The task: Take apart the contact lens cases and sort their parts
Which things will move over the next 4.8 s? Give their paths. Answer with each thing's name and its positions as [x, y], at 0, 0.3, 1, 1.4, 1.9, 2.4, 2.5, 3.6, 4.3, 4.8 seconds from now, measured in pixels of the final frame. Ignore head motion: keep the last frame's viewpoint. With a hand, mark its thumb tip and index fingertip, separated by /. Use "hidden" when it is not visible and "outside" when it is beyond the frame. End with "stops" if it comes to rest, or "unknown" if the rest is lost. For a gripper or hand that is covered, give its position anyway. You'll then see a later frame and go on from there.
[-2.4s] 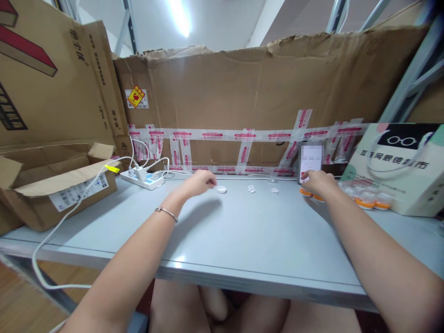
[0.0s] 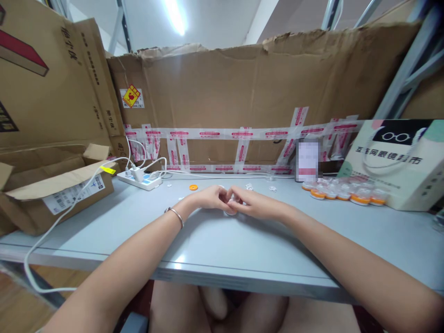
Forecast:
clear lens case cover: [232, 202] [231, 197] [285, 177] [283, 177] [283, 179] [278, 178] [278, 178] hidden hidden hidden
left hand: [234, 214]/[232, 208] [234, 215]/[230, 209] [231, 202]/[230, 190] [206, 165]/[207, 165] [156, 192]/[163, 192] [166, 196]/[167, 196] [165, 197]/[167, 196] [185, 188]/[183, 188] [236, 214]/[234, 206] [230, 214]/[227, 211]
right hand: [231, 205]/[231, 204] [236, 199]/[231, 198] [281, 180]/[282, 175] [282, 180]/[285, 172] [281, 182]/[285, 173] [280, 180]/[283, 173] [281, 180]/[283, 173] [230, 210]/[231, 203] [234, 207]/[232, 203] [234, 208]/[226, 208]

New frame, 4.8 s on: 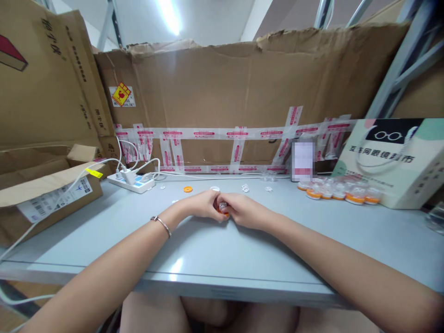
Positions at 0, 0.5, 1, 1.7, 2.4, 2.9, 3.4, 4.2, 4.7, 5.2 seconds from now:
clear lens holder stem: [223, 206] [221, 200] [232, 182] [228, 177] [232, 187] [233, 187] [227, 182] [228, 181] [228, 186] [225, 187]
white lens basket: hidden hidden [231, 178] [228, 176] [232, 187] [233, 187] [247, 172] [246, 190] [244, 196] [244, 196]
left hand: [224, 218]/[221, 215] [222, 220]/[218, 212] [229, 214]/[229, 197] [230, 184]/[231, 176] [230, 190]/[232, 190] [230, 191]/[232, 189] [225, 186]/[230, 183] [225, 184]/[232, 180] [226, 186]/[229, 191] [225, 189]/[226, 188]
right hand: [228, 211]/[220, 212] [224, 201]/[217, 201] [229, 183]/[225, 173] [231, 182]/[231, 181] [231, 188]/[227, 191] [230, 188]/[228, 188] [245, 171]/[248, 173] [245, 188]/[248, 187] [229, 186]/[226, 188] [226, 186]/[228, 189]

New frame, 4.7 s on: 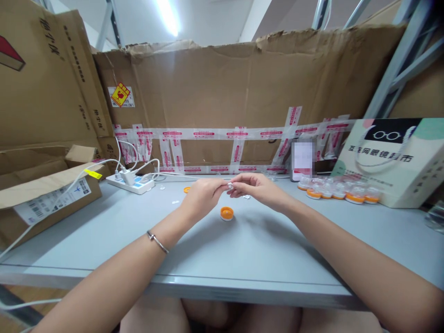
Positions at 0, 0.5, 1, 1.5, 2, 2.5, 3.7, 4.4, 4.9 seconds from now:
clear lens holder stem: [229, 186] [227, 188] [229, 188] [229, 189] [231, 189] [230, 190] [222, 179] [225, 184] [226, 186]
white lens basket: [230, 186] [230, 187] [231, 188] [231, 189] [232, 189] [233, 190] [239, 183] [248, 192] [247, 195]
left hand: [227, 186]/[231, 191] [227, 189]/[228, 188] [227, 190]/[228, 191] [226, 190]/[227, 192] [230, 192]/[228, 194] [230, 192]/[228, 194] [224, 183]/[223, 180] [227, 187]/[226, 185] [229, 189]/[228, 187]
right hand: [231, 186]/[228, 188] [228, 186]/[229, 190] [230, 185]/[224, 190] [230, 186]/[223, 190] [233, 190]/[228, 195] [230, 190]/[228, 193] [237, 184]/[239, 185] [251, 190]/[249, 191] [244, 172]/[245, 177]

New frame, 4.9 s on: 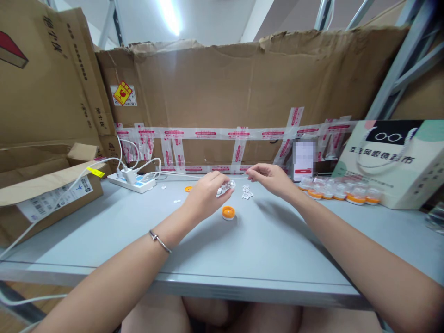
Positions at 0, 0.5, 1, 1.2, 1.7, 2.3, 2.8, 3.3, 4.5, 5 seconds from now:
orange lens case ring: [228, 213] [228, 213] [228, 213] [228, 213] [228, 213] [230, 214] [229, 210] [231, 209] [227, 193] [223, 191]
clear lens holder stem: [231, 185] [230, 190] [242, 184] [267, 176] [271, 189] stops
left hand: [232, 189]/[230, 187] [236, 194]/[230, 196] [232, 193]/[233, 195] [233, 193]/[232, 195] [232, 196]/[230, 201] [235, 207]/[228, 207] [235, 219]/[226, 212] [236, 218]/[228, 214] [233, 219]/[230, 216] [234, 218]/[233, 212]
right hand: [247, 172]/[248, 177] [232, 188]/[228, 188] [244, 182]/[243, 183] [268, 173]/[264, 173] [268, 188]/[270, 188] [256, 181]/[258, 182] [235, 212]/[231, 204] [234, 219]/[233, 210] [229, 196]/[227, 185] [230, 199]/[228, 198]

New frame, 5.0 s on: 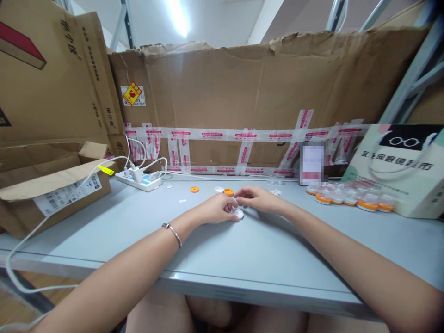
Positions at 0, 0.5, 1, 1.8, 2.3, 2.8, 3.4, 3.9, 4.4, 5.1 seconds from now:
left hand: [240, 219]/[239, 213] [239, 214]/[239, 214] [233, 211]/[236, 212] [229, 208]/[235, 215] [232, 210]/[233, 215] [200, 198]/[202, 200] [189, 193]/[189, 198] [237, 216]/[239, 220] [235, 213]/[237, 217] [235, 217]/[240, 223]
right hand: [236, 200]/[234, 199] [236, 220]/[236, 212] [236, 220]/[234, 209] [235, 219]/[232, 212] [236, 220]/[233, 212] [237, 221]/[233, 212] [237, 221]/[233, 211] [237, 221]/[234, 210] [236, 222]/[234, 210] [237, 225]/[232, 211]

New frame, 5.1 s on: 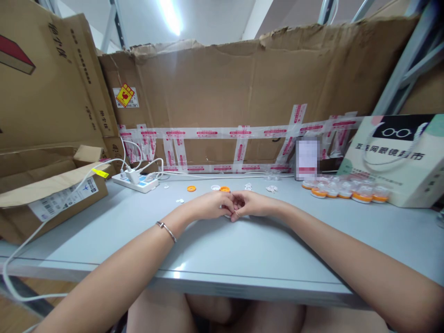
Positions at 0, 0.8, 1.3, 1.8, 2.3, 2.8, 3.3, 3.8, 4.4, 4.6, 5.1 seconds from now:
left hand: [229, 215]/[235, 220] [232, 216]/[231, 214] [204, 199]/[206, 200] [178, 202]/[180, 203] [201, 192]/[204, 193] [229, 211]/[228, 211] [229, 210]/[229, 208] [228, 208]/[227, 207] [226, 207]/[228, 208] [227, 208]/[227, 209] [229, 209]/[225, 211]

